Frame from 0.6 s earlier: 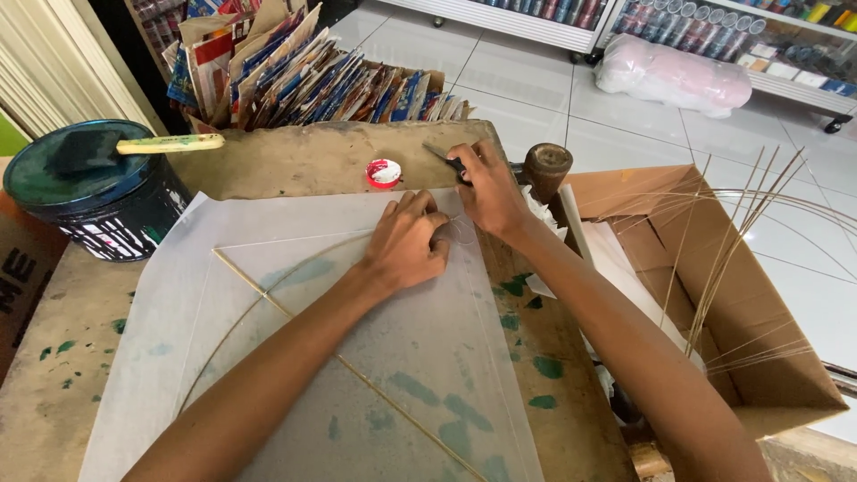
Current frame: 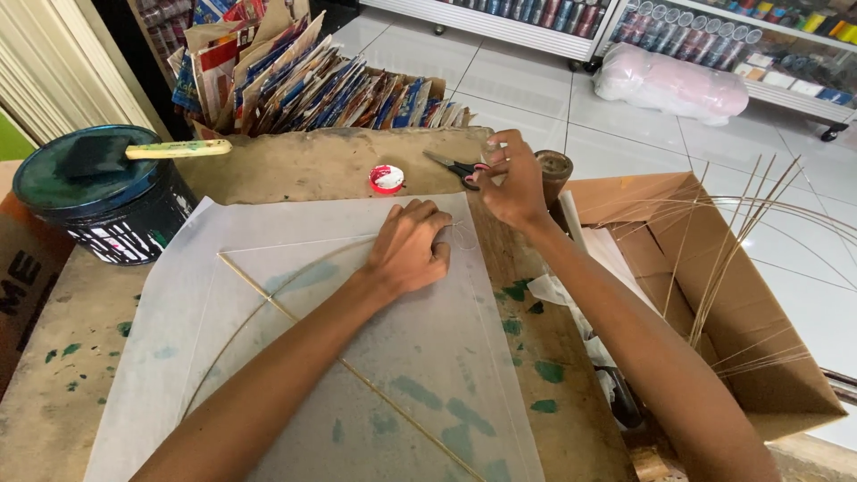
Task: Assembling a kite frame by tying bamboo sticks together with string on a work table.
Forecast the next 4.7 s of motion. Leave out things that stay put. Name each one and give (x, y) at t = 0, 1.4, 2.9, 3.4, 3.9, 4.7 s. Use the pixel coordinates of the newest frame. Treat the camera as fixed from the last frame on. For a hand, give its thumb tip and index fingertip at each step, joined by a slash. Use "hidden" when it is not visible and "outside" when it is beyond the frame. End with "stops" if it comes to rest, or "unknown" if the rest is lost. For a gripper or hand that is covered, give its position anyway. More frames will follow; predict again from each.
left hand: (434, 247)/(451, 225) (432, 247)/(437, 220) (434, 250)/(439, 211) (432, 250)/(436, 209) (433, 248)/(437, 212) (431, 250)/(442, 216)
right hand: (477, 174)/(488, 143) (487, 234)/(459, 179) (481, 242)/(449, 189) (480, 239)/(451, 186) (495, 234)/(460, 180) (493, 230)/(455, 187)

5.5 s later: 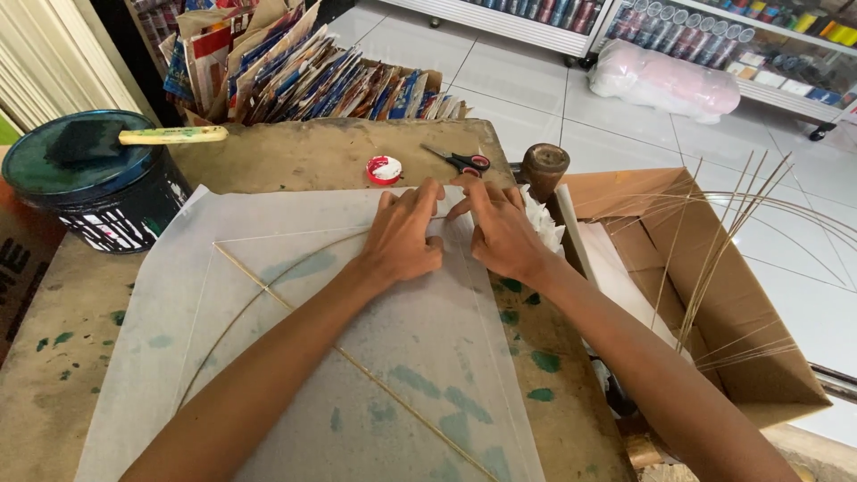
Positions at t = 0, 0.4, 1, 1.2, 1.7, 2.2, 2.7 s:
left hand: (430, 244)/(443, 200) (431, 241)/(444, 206) (428, 240)/(441, 201) (427, 235)/(435, 195) (406, 185)/(411, 160) (399, 213)/(420, 204) (381, 236)/(415, 217)
right hand: (483, 229)/(445, 180) (481, 225)/(445, 181) (489, 224)/(472, 170) (489, 225)/(469, 169) (474, 218)/(464, 172) (474, 223)/(444, 187) (473, 232)/(448, 189)

